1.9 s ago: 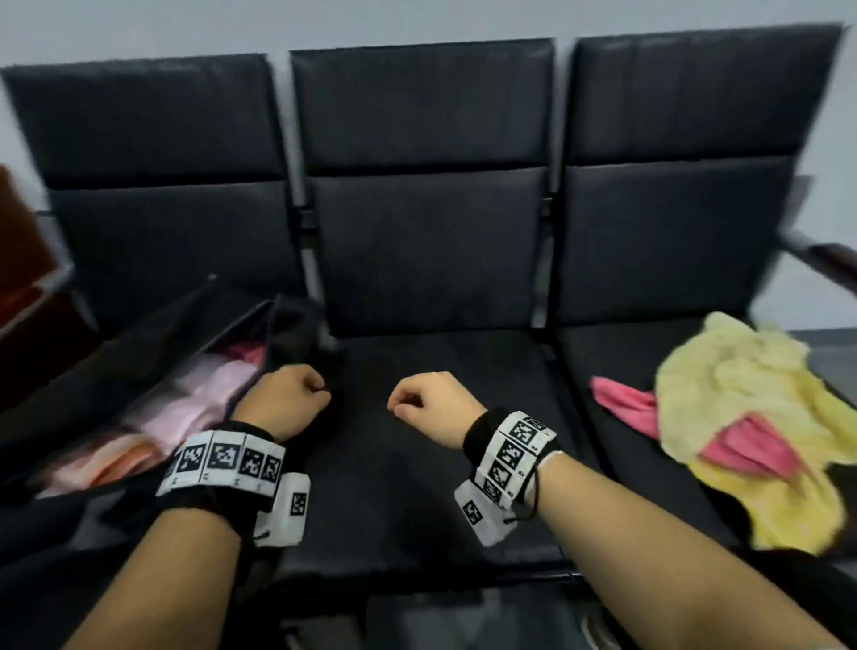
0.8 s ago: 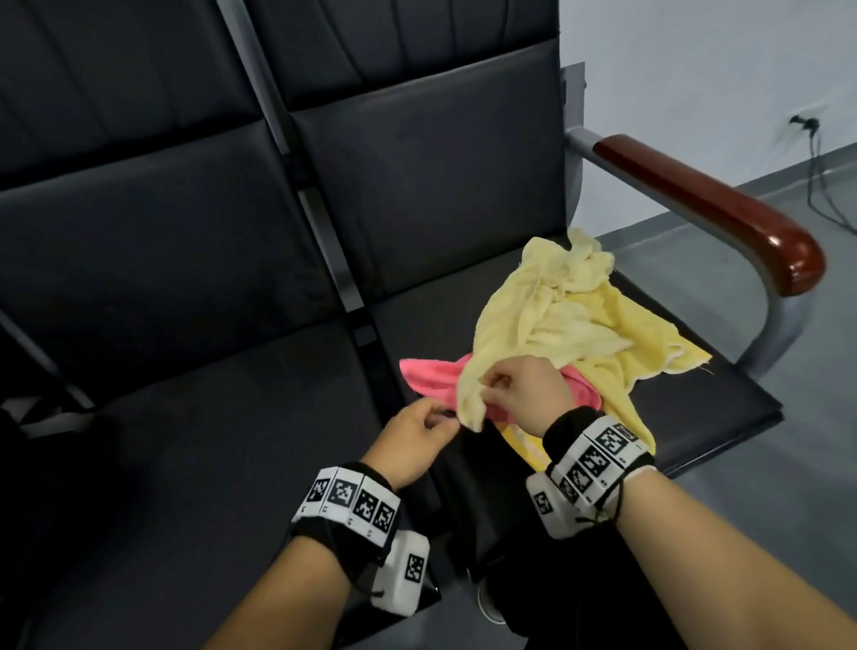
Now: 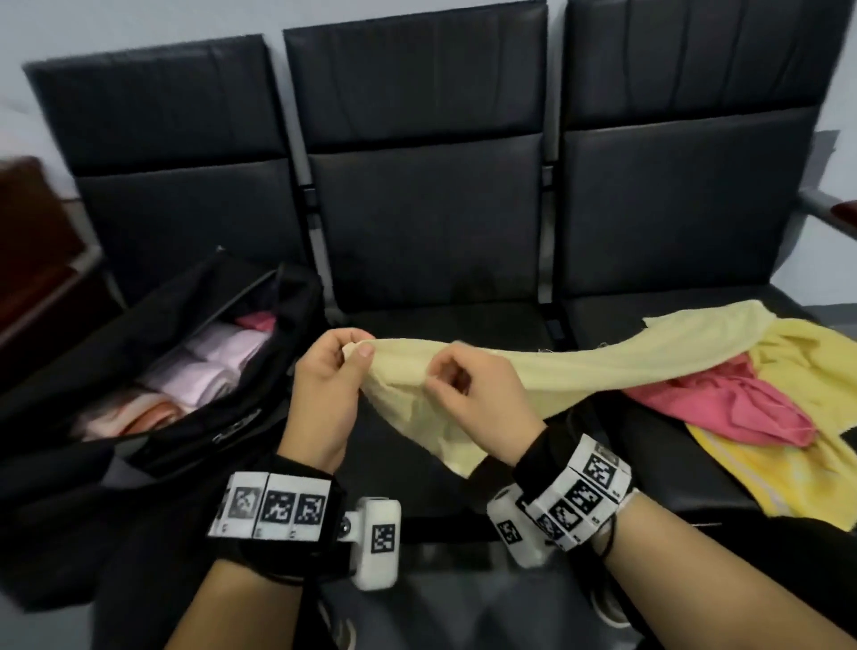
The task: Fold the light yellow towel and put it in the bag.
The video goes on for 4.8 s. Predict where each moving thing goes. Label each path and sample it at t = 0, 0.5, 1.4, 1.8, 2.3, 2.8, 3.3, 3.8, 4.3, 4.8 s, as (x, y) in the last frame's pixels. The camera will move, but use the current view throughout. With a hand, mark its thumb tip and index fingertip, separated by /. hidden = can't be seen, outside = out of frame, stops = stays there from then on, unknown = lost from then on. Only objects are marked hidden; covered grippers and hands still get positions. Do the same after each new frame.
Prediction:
light yellow towel: (549, 373) (464, 419) (380, 441) (427, 441) (401, 410) (402, 416) (429, 455) (408, 465) (398, 472) (350, 416)
left hand: (371, 345)/(377, 346) (325, 374)/(332, 372) (299, 368)/(310, 357) (437, 402)/(446, 385) (352, 351)/(350, 354) (277, 306)/(280, 313) (413, 360)/(421, 340) (419, 374)/(427, 365) (408, 380)/(417, 370) (278, 301)/(291, 288)
right hand: (429, 385)/(428, 381) (375, 398)/(381, 400) (449, 388)/(459, 392) (438, 403)/(434, 409) (494, 428)/(505, 432) (532, 358)/(521, 343) (449, 382)/(441, 386) (417, 375)/(431, 386) (418, 403)/(426, 408) (507, 442)/(522, 437)

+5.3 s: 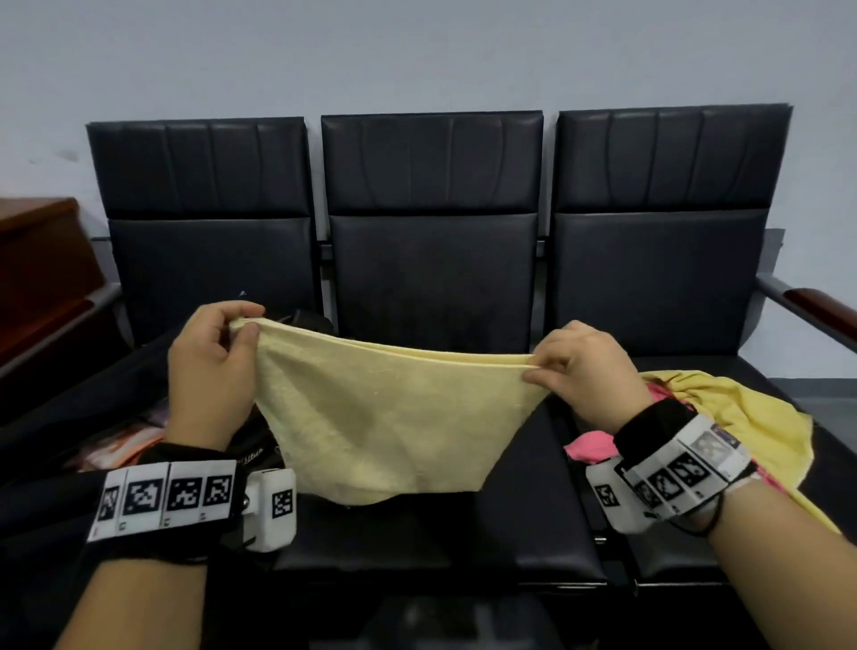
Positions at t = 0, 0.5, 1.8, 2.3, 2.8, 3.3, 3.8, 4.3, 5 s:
light yellow towel: (395, 415) (413, 417) (428, 497) (429, 495) (431, 501) (461, 469) (424, 472) (415, 475) (427, 455)
left hand: (251, 325)/(263, 311) (246, 323)/(257, 308) (317, 461)/(323, 461) (327, 456)/(335, 454) (340, 496)/(323, 480) (381, 463)/(371, 435) (406, 471)/(409, 456) (373, 473)/(368, 443) (393, 484)/(401, 477)
right hand: (524, 377)/(530, 378) (566, 322)/(560, 312) (540, 438)/(538, 441) (510, 425)/(507, 424) (510, 472)/(525, 467) (515, 421)/(524, 426) (436, 450)/(430, 435) (452, 534)/(432, 506) (466, 478)/(449, 457)

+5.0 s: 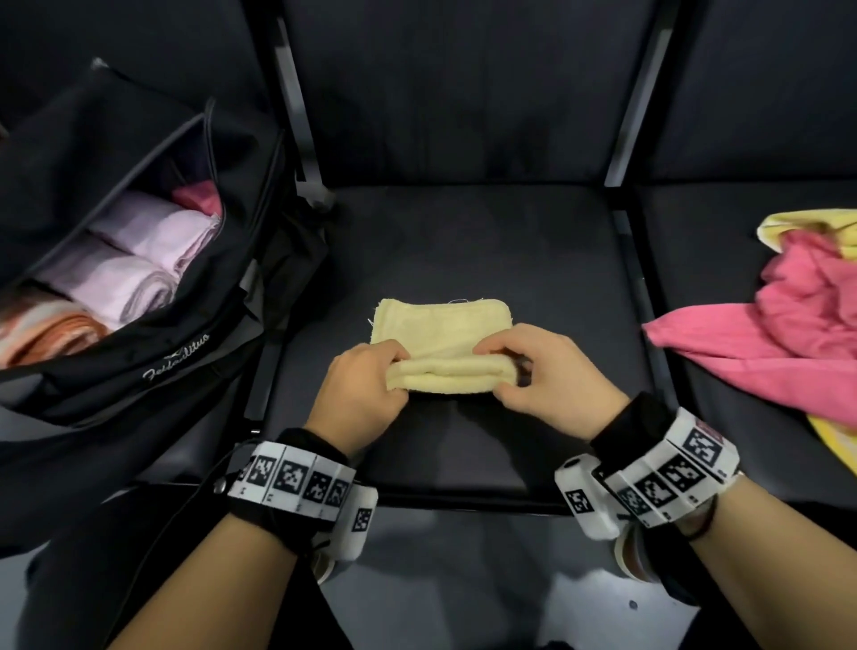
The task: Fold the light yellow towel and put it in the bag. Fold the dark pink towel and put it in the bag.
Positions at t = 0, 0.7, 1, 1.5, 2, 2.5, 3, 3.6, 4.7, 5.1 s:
light yellow towel: (445, 351) (459, 372) (464, 387) (373, 404) outside outside outside outside hidden hidden
left hand: (395, 387)/(407, 377) (404, 349)/(399, 340) (409, 358)/(403, 359) (414, 426)/(389, 312) (48, 351)/(52, 312) outside outside outside (424, 301)/(431, 282) (646, 316)/(658, 307)
right hand: (500, 388)/(478, 359) (512, 349)/(530, 318) (504, 371)/(510, 359) (394, 390)/(371, 361) (70, 397)/(92, 325) outside outside outside (561, 319)/(559, 263) (741, 372)/(732, 335)

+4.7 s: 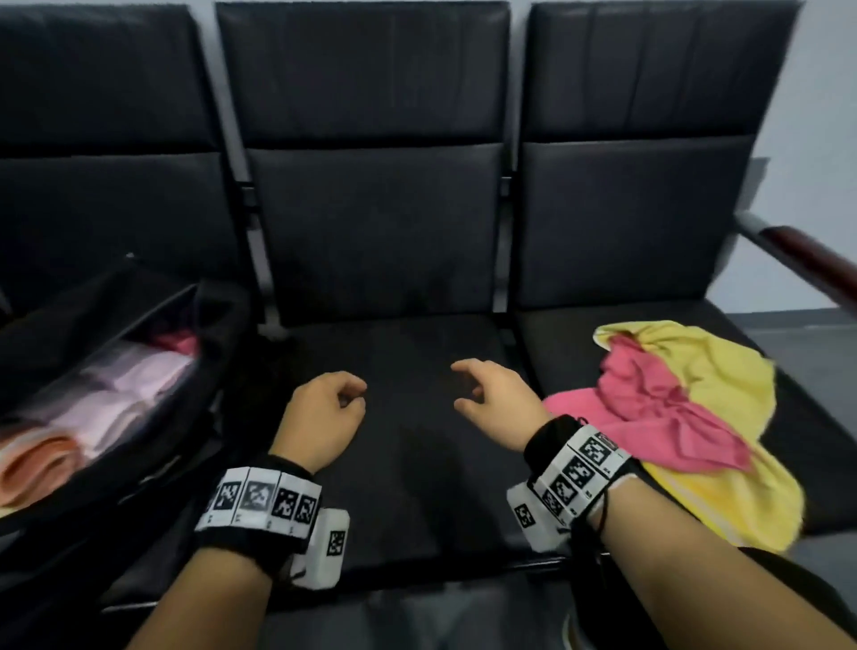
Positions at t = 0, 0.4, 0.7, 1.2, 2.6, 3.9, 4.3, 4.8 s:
dark pink towel: (656, 413) (633, 417) (638, 420) (543, 386) (482, 427) (381, 440) (401, 443) (380, 428)
left hand: (356, 399)/(361, 386) (518, 399)/(526, 392) (566, 431)/(572, 406) (475, 358)/(494, 354) (391, 406)/(391, 402) (171, 382)/(170, 371) (310, 403)/(338, 385) (295, 385)/(297, 385)
right hand: (450, 403)/(446, 367) (591, 433)/(582, 407) (576, 420)/(585, 419) (524, 398)/(521, 387) (400, 423)/(389, 416) (409, 441)/(418, 442) (356, 406)/(364, 428) (383, 418)/(392, 422)

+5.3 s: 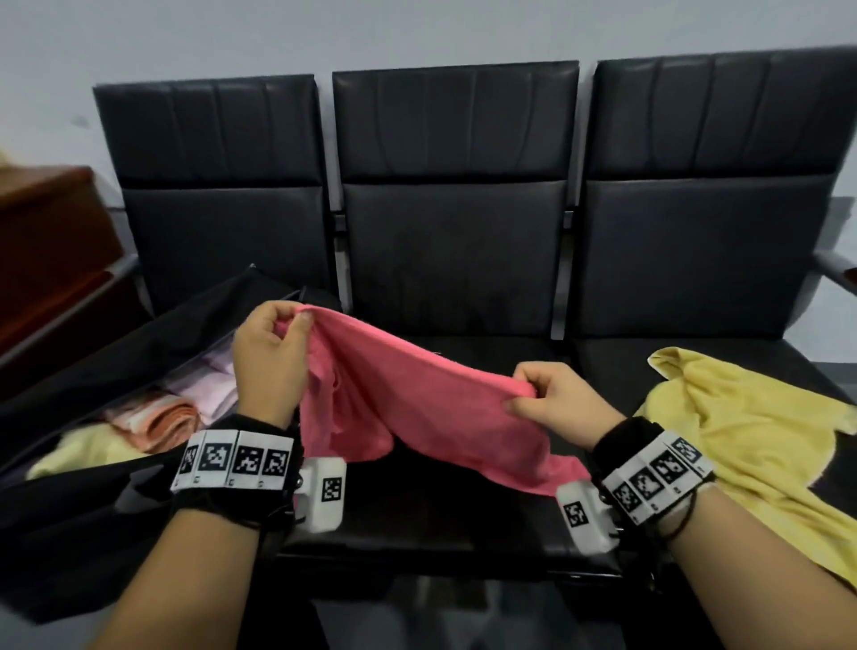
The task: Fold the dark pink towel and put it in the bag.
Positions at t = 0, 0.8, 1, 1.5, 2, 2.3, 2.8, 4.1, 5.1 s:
dark pink towel: (422, 402) (418, 393) (420, 400) (421, 401) (440, 432) (449, 459) (452, 469) (387, 400) (443, 330)
left hand: (302, 314)/(307, 312) (245, 293)/(250, 295) (235, 295)/(239, 297) (234, 305)/(239, 306) (384, 329)/(401, 319) (435, 366)/(444, 349) (446, 376)/(462, 364) (239, 277)/(247, 261) (282, 254)/(292, 241)
right hand: (503, 407)/(529, 404) (535, 396)/(567, 389) (558, 397)/(558, 388) (548, 394)/(596, 382) (510, 367)/(493, 356) (480, 391)/(469, 382) (451, 372)/(468, 380) (552, 353)/(558, 354) (588, 228)/(587, 233)

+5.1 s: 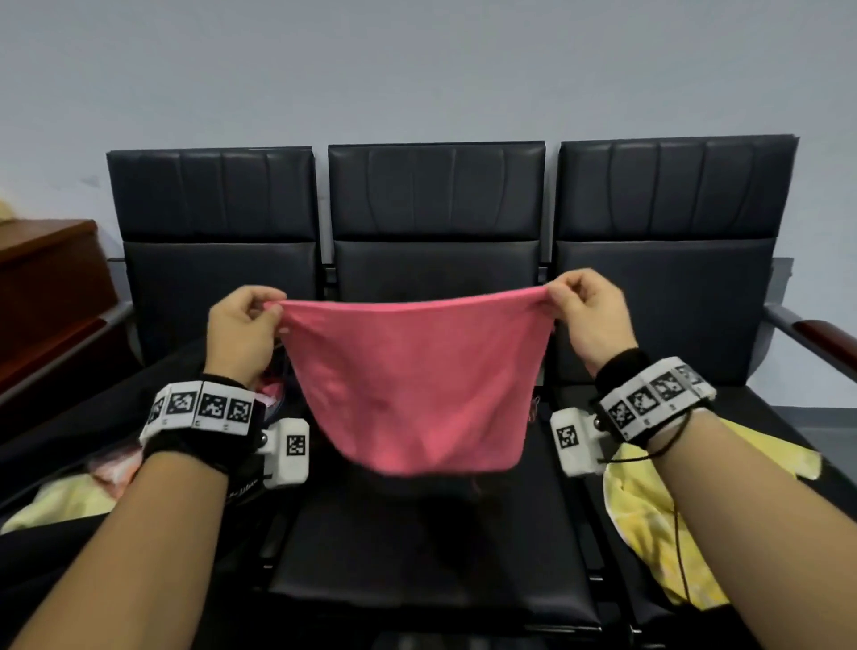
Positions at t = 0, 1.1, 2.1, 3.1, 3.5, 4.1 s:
dark pink towel: (422, 382) (429, 509) (442, 515) (376, 519) (390, 513) (392, 510)
left hand: (275, 311)/(286, 301) (317, 472)/(324, 467) (342, 525)/(351, 517) (344, 495)/(354, 507) (349, 532)/(354, 504) (381, 537)/(386, 522)
right hand: (550, 291)/(548, 297) (530, 448)/(531, 457) (539, 505)/(545, 512) (366, 503)/(364, 471) (422, 535)/(401, 516) (426, 578)/(411, 559)

